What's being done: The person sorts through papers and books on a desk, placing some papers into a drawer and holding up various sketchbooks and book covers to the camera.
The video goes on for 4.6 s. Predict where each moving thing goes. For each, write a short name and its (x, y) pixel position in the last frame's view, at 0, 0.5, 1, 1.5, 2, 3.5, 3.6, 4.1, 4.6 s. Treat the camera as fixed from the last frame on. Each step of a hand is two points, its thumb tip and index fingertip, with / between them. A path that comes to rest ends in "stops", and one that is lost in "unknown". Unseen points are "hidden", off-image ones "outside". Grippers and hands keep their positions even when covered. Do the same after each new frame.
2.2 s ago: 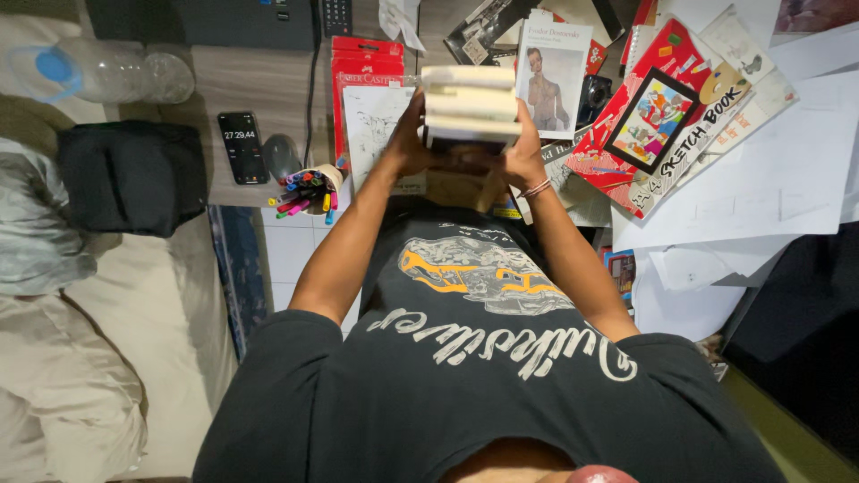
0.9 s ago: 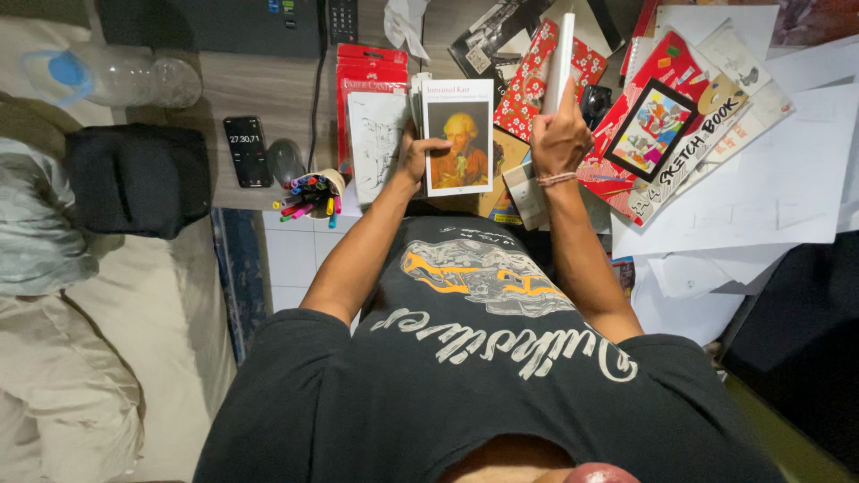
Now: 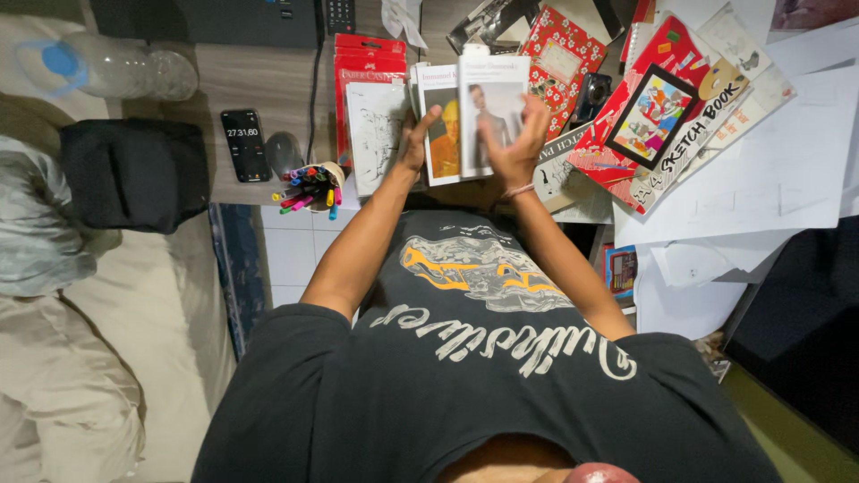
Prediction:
stack of paperbacks with Kant portrait cover: (440, 127) (437, 129) (436, 137) (489, 129) (476, 135) outside outside outside outside
white paperback with man on cover: (493, 114) (485, 115) (460, 132) (488, 91) (475, 96) outside outside outside outside
left hand: (429, 110)/(439, 101) (441, 113)/(430, 101) (449, 142)/(441, 113) (474, 162)/(456, 82) (468, 155)/(449, 93) outside outside outside outside
right hand: (482, 128)/(508, 102) (468, 138)/(494, 106) (473, 126)/(511, 97) (476, 166)/(508, 87) (474, 143)/(503, 81) outside outside outside outside

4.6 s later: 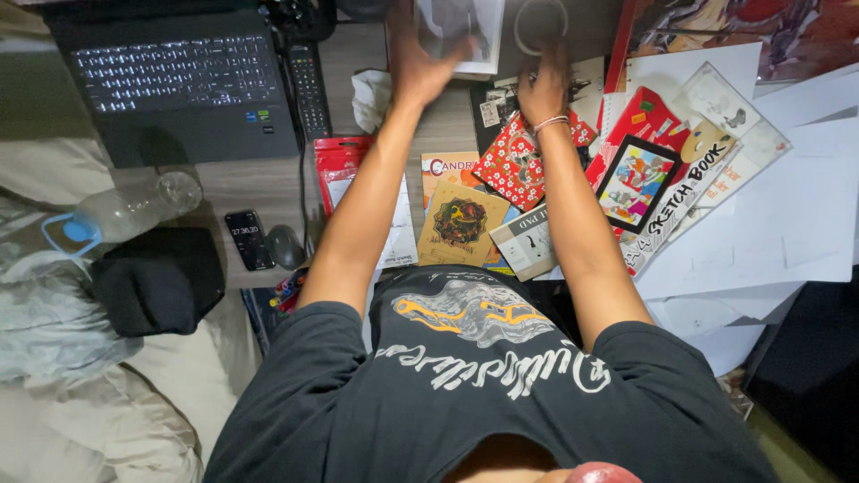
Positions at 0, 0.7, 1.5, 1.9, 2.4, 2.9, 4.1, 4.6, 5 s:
white paperback with man on cover: (460, 27) (477, 35) stops
red floral notebook: (526, 158) (527, 152) (467, 170) (410, 217) (428, 211) (439, 242) (520, 371) stops
compact digital camera: (568, 164) (568, 164) (568, 164) (536, 176) (537, 166) (513, 186) (624, 367) outside outside
left hand: (460, 33)/outside (482, 141)/(468, 108) (445, 190)/(437, 169) (400, 230)/(387, 207) (427, 235)/(384, 199) (483, 264)/(464, 223) (632, 470)/(688, 443) outside outside
right hand: (529, 66)/(543, 42) (509, 172)/(562, 110) (504, 192)/(522, 176) (514, 237)/(529, 221) (516, 216)/(531, 191) (517, 230)/(531, 202) (635, 474)/(694, 471) outside outside

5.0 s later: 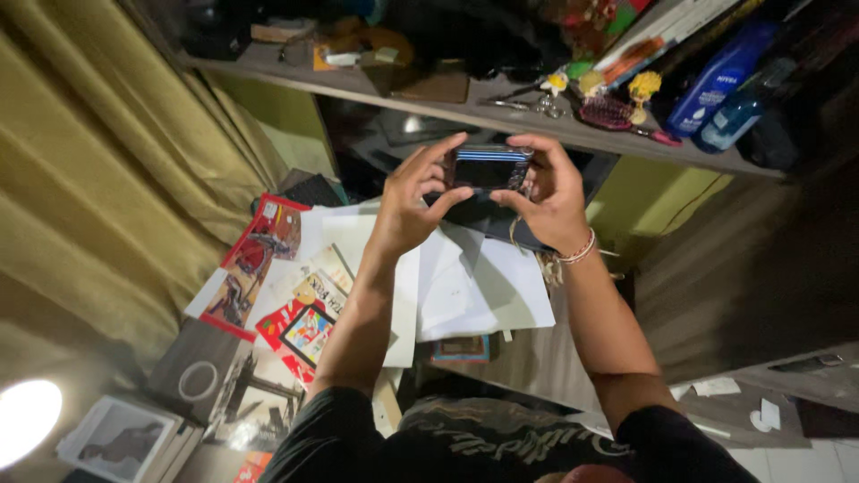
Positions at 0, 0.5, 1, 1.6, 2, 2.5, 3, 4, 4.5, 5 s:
compact digital camera: (489, 169) (462, 103) (464, 86) (453, 81) (454, 85) (445, 73) hidden hidden hidden hidden
large red Sketch Book: (307, 334) (307, 334) (307, 334) (307, 334) (307, 334) (307, 334) (307, 334) (307, 334) (307, 334) (324, 339)
left hand: (468, 195)/(462, 137) (440, 122)/(437, 70) (442, 115)/(430, 81) (420, 100)/(395, 55) (447, 92)/(429, 44) (439, 60)/(436, 40) (419, 170)/(406, 141) (403, 402)/(381, 388) (345, 436)/(321, 420) (310, 382)/(270, 387)
right hand: (493, 198)/(511, 145) (462, 127)/(481, 85) (459, 106)/(485, 71) (456, 98)/(473, 66) (466, 108)/(469, 99) (475, 93)/(470, 62) (517, 174)/(532, 155) (443, 374)/(435, 352) (388, 377)/(385, 355) (366, 343)/(370, 308)

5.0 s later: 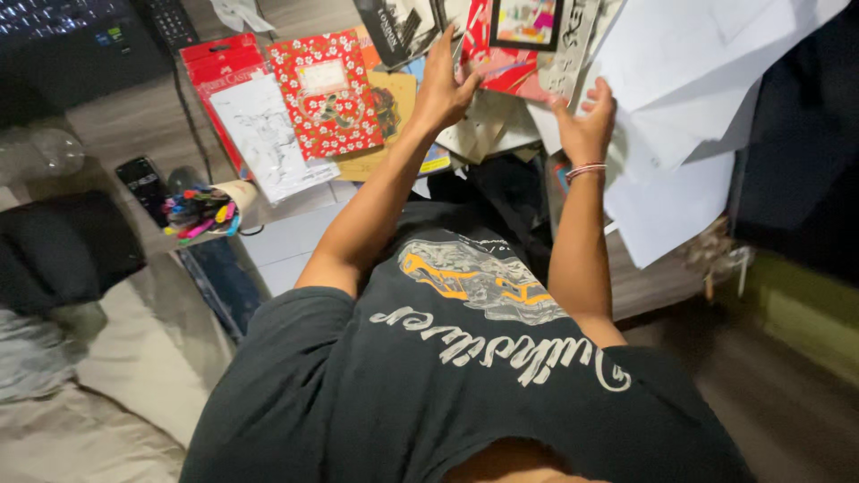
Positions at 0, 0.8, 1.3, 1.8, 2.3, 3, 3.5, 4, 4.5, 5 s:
red floral notebook: (326, 95) (326, 95) (323, 95) (314, 68) (322, 98) hidden hidden hidden hidden hidden
large red Sketch Book: (528, 30) (476, 41) (388, 85) (366, 89) (332, 87) (301, 73) (333, 73) (418, 66) (415, 71) (393, 77)
small white sketchbook in plastic wrap: (272, 137) (272, 137) (272, 137) (272, 137) (272, 137) (272, 137) (272, 137) (277, 129) (302, 125) (351, 99)
left hand: (482, 69)/(453, 20) (461, 103)/(434, 62) (313, 112)/(251, 95) (319, 114)/(274, 87) (322, 96)/(285, 88) (302, 101)/(302, 93) (337, 102)/(314, 74) (282, 132)/(187, 107) (267, 121)/(227, 92) (323, 77)/(313, 48)
right hand: (553, 101)/(602, 76) (521, 102)/(524, 78) (435, 110)/(437, 86) (412, 111)/(414, 88) (383, 113)/(392, 86) (359, 98)/(362, 73) (370, 96)/(374, 82) (448, 90)/(457, 77) (445, 94)/(454, 86) (426, 97)/(432, 81)

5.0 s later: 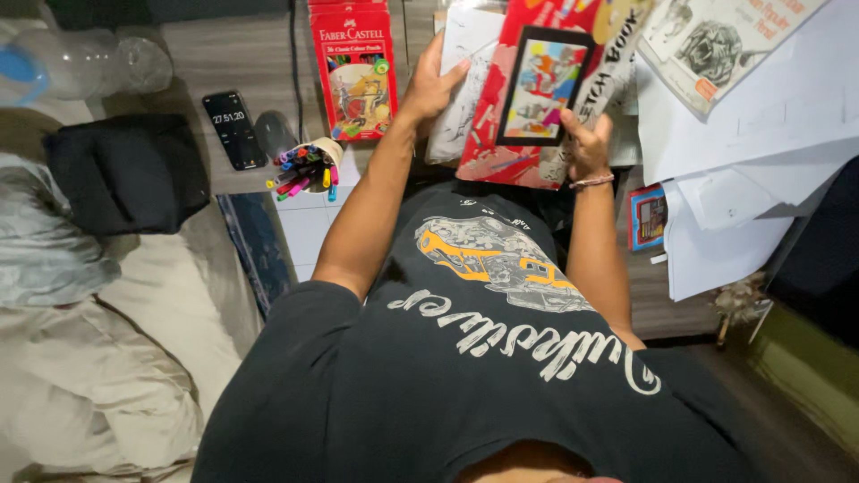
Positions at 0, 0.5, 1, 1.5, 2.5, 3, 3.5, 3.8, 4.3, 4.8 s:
large red Sketch Book: (546, 86) (547, 73) (458, 74) (415, 93) (439, 72) (417, 76) (406, 95) (413, 96) (406, 82) (415, 55)
small white sketchbook in plastic wrap: (464, 83) (479, 81) (444, 101) (410, 137) (402, 127) (380, 132) (375, 145) (383, 140) (372, 137) (396, 111)
tan notebook with crest: hidden hidden hidden (499, 114) (444, 163) (429, 156) (415, 176) (419, 178) (416, 165) (424, 153)
colourful Candra Lekha magazine: (427, 49) (427, 49) (427, 49) (427, 49) (427, 49) (507, 122) (479, 130) (479, 132) (492, 137) (516, 115)
London Tower Bridge sketchbook: (562, 46) (562, 46) (562, 46) (562, 46) (562, 46) (562, 46) (562, 46) (562, 46) (562, 46) (564, 27)
left hand: (467, 64)/(463, 30) (459, 54)/(443, 4) (436, 113)/(434, 97) (405, 143)/(398, 126) (413, 119)/(421, 122) (414, 150)/(409, 137) (405, 165)/(403, 155) (409, 167)/(407, 158) (406, 156)/(405, 151) (423, 138)/(424, 129)
right hand: (566, 111)/(572, 95) (526, 92)/(531, 87) (502, 91)/(492, 81) (485, 119)/(528, 70) (479, 132)/(481, 85) (491, 121)/(540, 91) (477, 129)/(549, 90) (496, 121)/(528, 104) (541, 99)/(552, 85) (568, 87)/(586, 66)

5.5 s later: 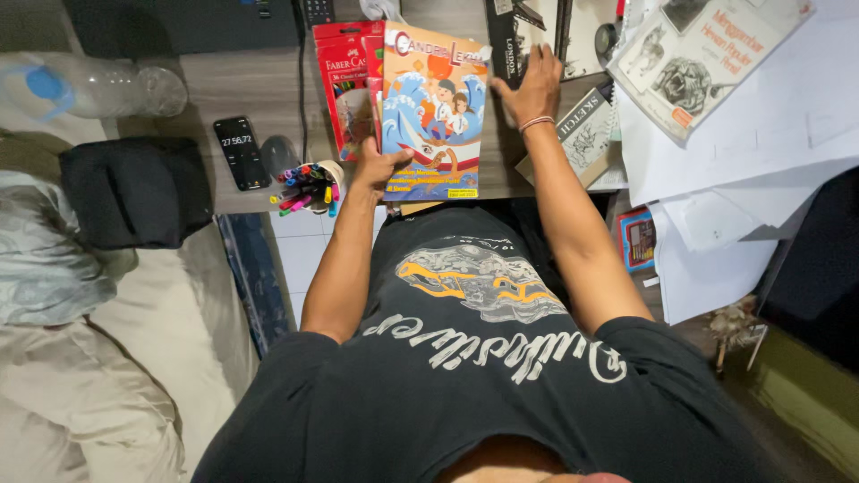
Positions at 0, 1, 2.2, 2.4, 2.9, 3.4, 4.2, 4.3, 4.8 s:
large red Sketch Book: (374, 60) (367, 70) (407, 51) (415, 48) (499, 130) (418, 27) hidden hidden hidden
colourful Candra Lekha magazine: (434, 113) (433, 110) (487, 58) (492, 48) (504, 144) outside outside stops
London Tower Bridge sketchbook: (548, 38) (551, 39) (441, 114) (476, 113) (504, 151) (480, 88) (475, 83) stops
grey spiral Sketch Pad: (582, 140) (582, 140) (582, 140) (582, 140) (582, 140) (582, 140) (580, 139) (583, 142) (598, 149)
left hand: (411, 151)/(402, 141) (402, 144)/(386, 125) (429, 136)/(409, 124) (445, 143)/(430, 118) (453, 120)/(449, 97) (460, 106)/(439, 74) (494, 113)/(486, 66) (527, 135)/(529, 99) (570, 165)/(559, 118)
right hand: (499, 77)/(534, 40) (573, 82)/(577, 54) (490, 162)/(473, 144) (498, 121)/(531, 85) (515, 114)/(506, 97) (494, 96)/(513, 71) (552, 143)/(573, 124) (562, 156)/(591, 140) (569, 177)/(617, 170)

